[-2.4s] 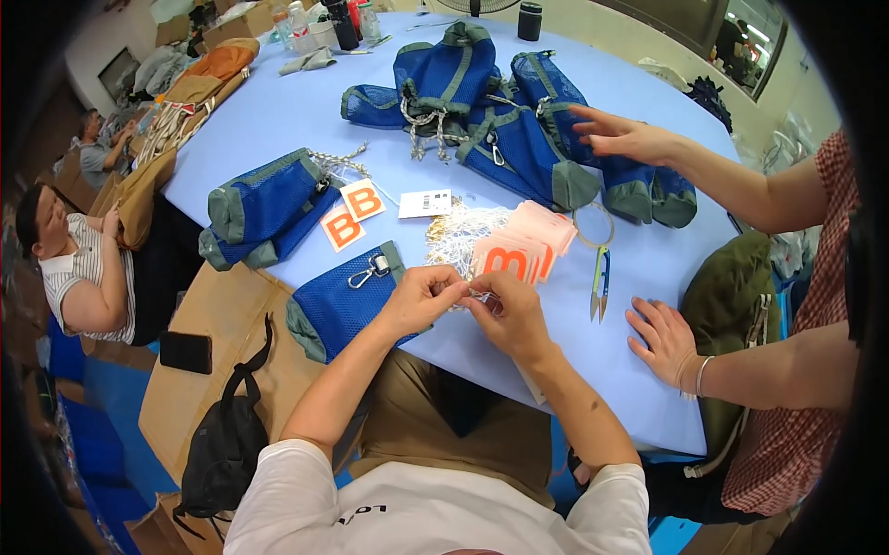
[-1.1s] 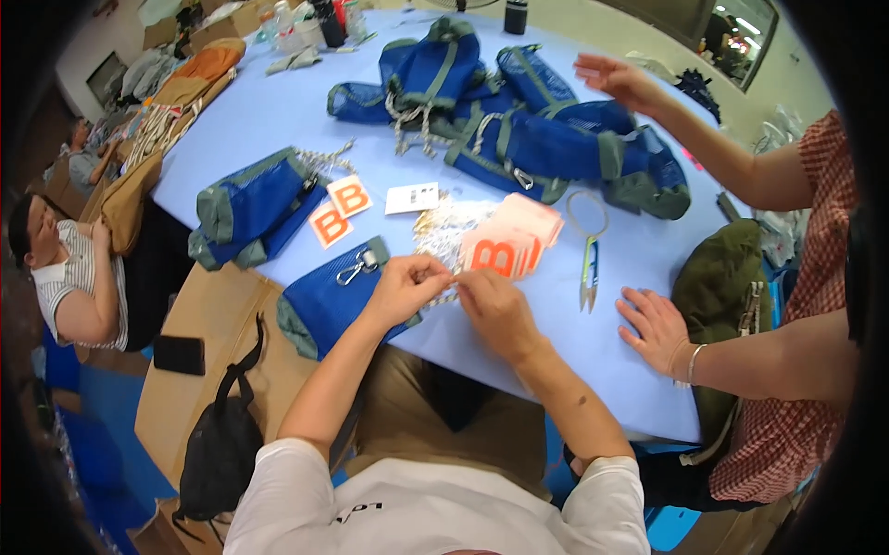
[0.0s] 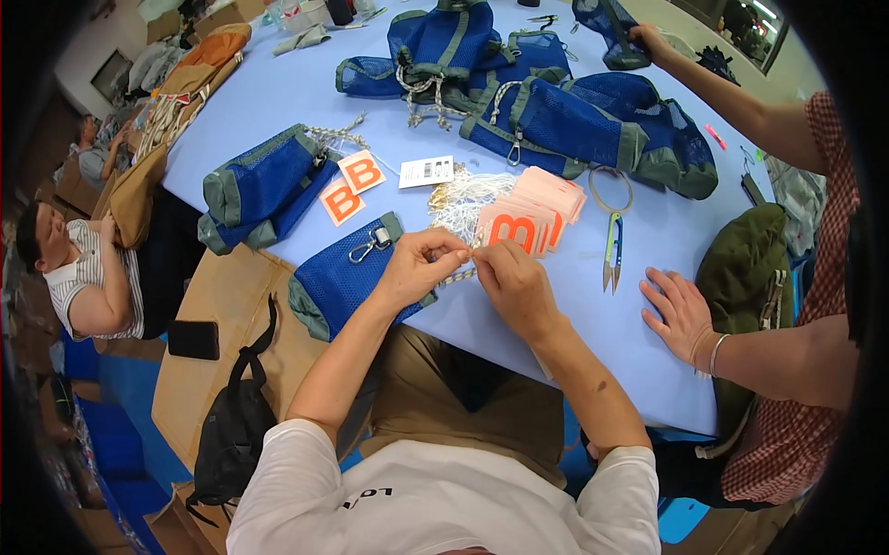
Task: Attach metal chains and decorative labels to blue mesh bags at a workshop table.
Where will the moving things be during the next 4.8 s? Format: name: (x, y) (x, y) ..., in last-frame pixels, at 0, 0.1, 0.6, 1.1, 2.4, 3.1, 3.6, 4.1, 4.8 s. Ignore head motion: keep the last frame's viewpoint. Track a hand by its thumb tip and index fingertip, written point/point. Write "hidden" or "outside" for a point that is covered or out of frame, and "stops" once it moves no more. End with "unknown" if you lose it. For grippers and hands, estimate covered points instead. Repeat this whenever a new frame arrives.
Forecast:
blue mesh drawstring bag: (347, 277) (347, 277) (338, 270) (256, 204) (254, 202) (239, 206) stops
blue mesh drawstring bag: (576, 126) (576, 126) (576, 126) (576, 126) (562, 124) (420, 283) (393, 348) (345, 252) (350, 257)
orange B hang tag with barcode and string: (543, 369) (544, 367) (544, 358) (367, 201) (335, 134) stops
left hand: (464, 254)/(468, 254) (462, 255)/(466, 255) (434, 274)/(417, 267) (268, 77)/(248, 92) (312, 164)/(306, 138) (371, 262)/(367, 150) (377, 348)/(406, 315) (373, 293)/(391, 286) (470, 309)/(466, 277)
right hand: (481, 261)/(485, 259) (482, 261)/(486, 261) (477, 282)/(478, 253) (463, 313)/(450, 265) (605, 148)/(605, 127) (488, 256)/(476, 239) (413, 308)/(390, 287) (490, 274)/(472, 246) (493, 279)/(487, 266)

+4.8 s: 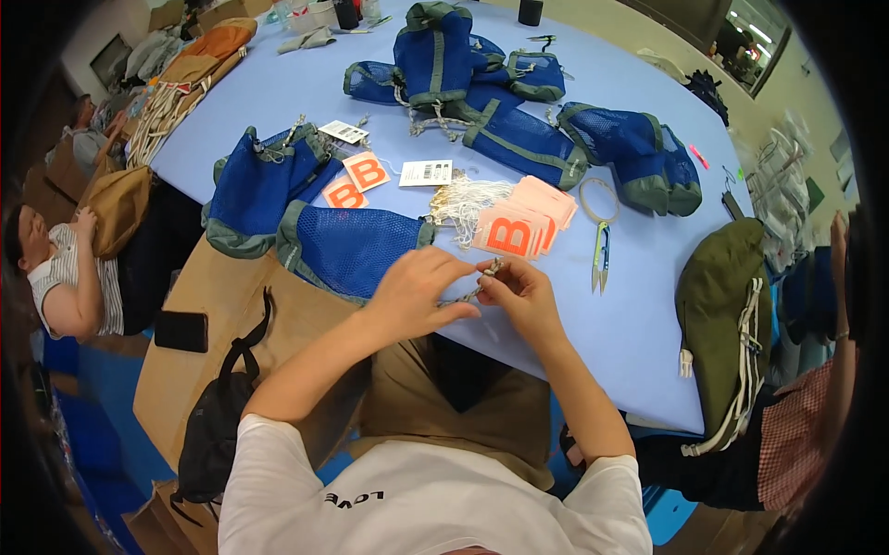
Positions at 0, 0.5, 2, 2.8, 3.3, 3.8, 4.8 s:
blue mesh drawstring bag: (354, 250) (340, 251) (314, 257) (316, 255) (312, 256) (325, 254) (334, 250)
orange B hang tag with barcode and string: (508, 234) (508, 234) (496, 331) hidden hidden (571, 316) (565, 312)
left hand: (467, 305)/(463, 273) (424, 257)/(425, 262) (389, 231)/(392, 241) (392, 231)/(395, 239) (392, 230)/(398, 237) (433, 245)/(427, 248) (440, 262)/(435, 268)
right hand: (488, 277)/(482, 265) (518, 312)/(517, 266) (511, 345)/(510, 316) (566, 282)/(562, 266) (512, 305)/(515, 285) (469, 280)/(478, 275) (452, 281)/(461, 268)

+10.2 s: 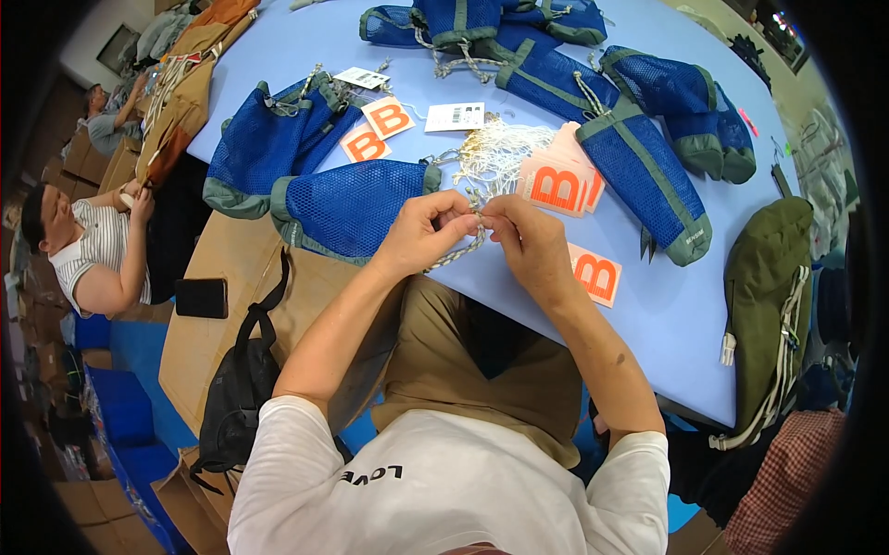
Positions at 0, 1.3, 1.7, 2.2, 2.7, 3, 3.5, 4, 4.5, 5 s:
blue mesh drawstring bag: (347, 207) (350, 210) (350, 210) (352, 209) (353, 209) (347, 222) (215, 249) (236, 160) (252, 151) (261, 156)
blue mesh drawstring bag: (645, 182) (645, 182) (645, 182) (645, 182) (645, 182) (645, 182) (645, 182) (645, 182) (627, 153) (623, 124)
orange B hang tag with barcode and string: (594, 275) (594, 275) (595, 275) (594, 276) (594, 275) (604, 277) (467, 225) (324, 182) stops
left hand: (473, 222)/(469, 223) (470, 209)/(466, 219) (468, 209)/(470, 216) (469, 211)/(473, 217) (471, 211)/(471, 214) (475, 251)/(470, 217) (380, 175)/(338, 152) (322, 96)/(302, 104) (332, 73)/(311, 84) (556, 93)/(554, 140)
right hand: (490, 219)/(493, 214) (490, 229)/(491, 217) (491, 226)/(494, 221) (490, 227)/(494, 218) (492, 220)/(496, 211) (505, 213)/(515, 210) (489, 254)/(492, 230) (486, 245)/(496, 184) (597, 188)/(612, 151) (650, 188)/(650, 155)

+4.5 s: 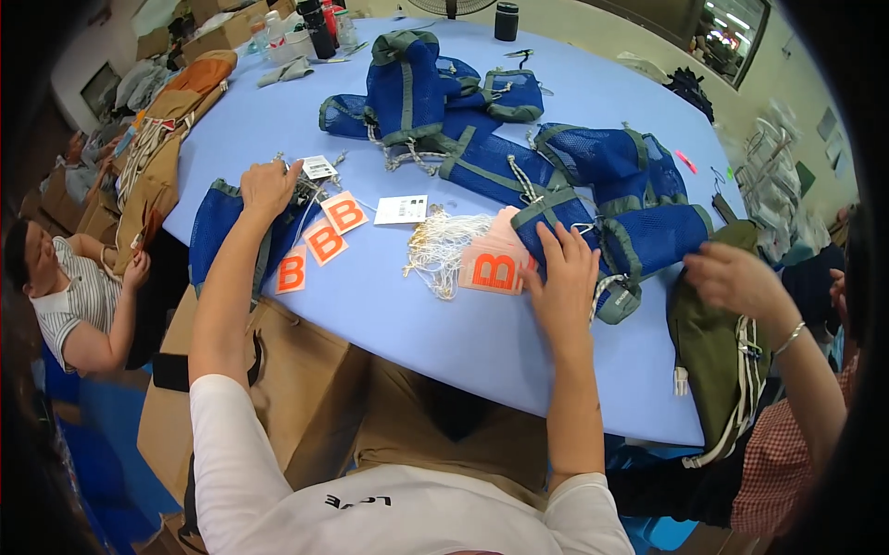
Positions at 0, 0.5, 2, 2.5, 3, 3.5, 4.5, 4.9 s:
blue mesh drawstring bag: (558, 229) (548, 208) (321, 441) (371, 439) (348, 424) (352, 264) (371, 270) (372, 271)
orange B hang tag with barcode and string: (493, 271) (493, 271) (500, 382) (556, 380) (581, 376) (559, 373) (574, 365) (573, 367)
left hand: (296, 164)/(277, 172) (489, 187)/(492, 226) (315, 344)/(352, 362) (423, 375)/(439, 389) (408, 357)/(412, 368) (449, 264)/(434, 257) (469, 291)/(465, 295) (470, 295)/(464, 300)
right hand: (534, 263)/(545, 229) (577, 260)/(574, 233) (515, 398)/(520, 379) (573, 369)/(570, 352) (482, 361)/(492, 350) (486, 303)/(488, 298) (478, 303)/(483, 295) (475, 306)/(482, 299)

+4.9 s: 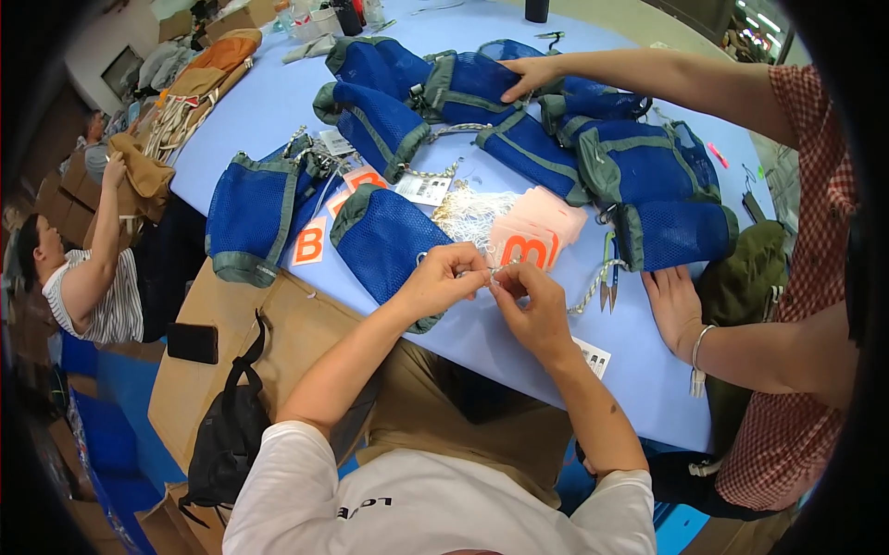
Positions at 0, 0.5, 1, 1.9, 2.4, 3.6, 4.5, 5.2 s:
right hand: (494, 288)/(501, 281) (504, 286)/(503, 276) (502, 291)/(500, 280) (492, 294)/(497, 284) (494, 293)/(498, 281) (513, 273)/(518, 268) (509, 277)/(513, 272) (510, 277)/(513, 273)

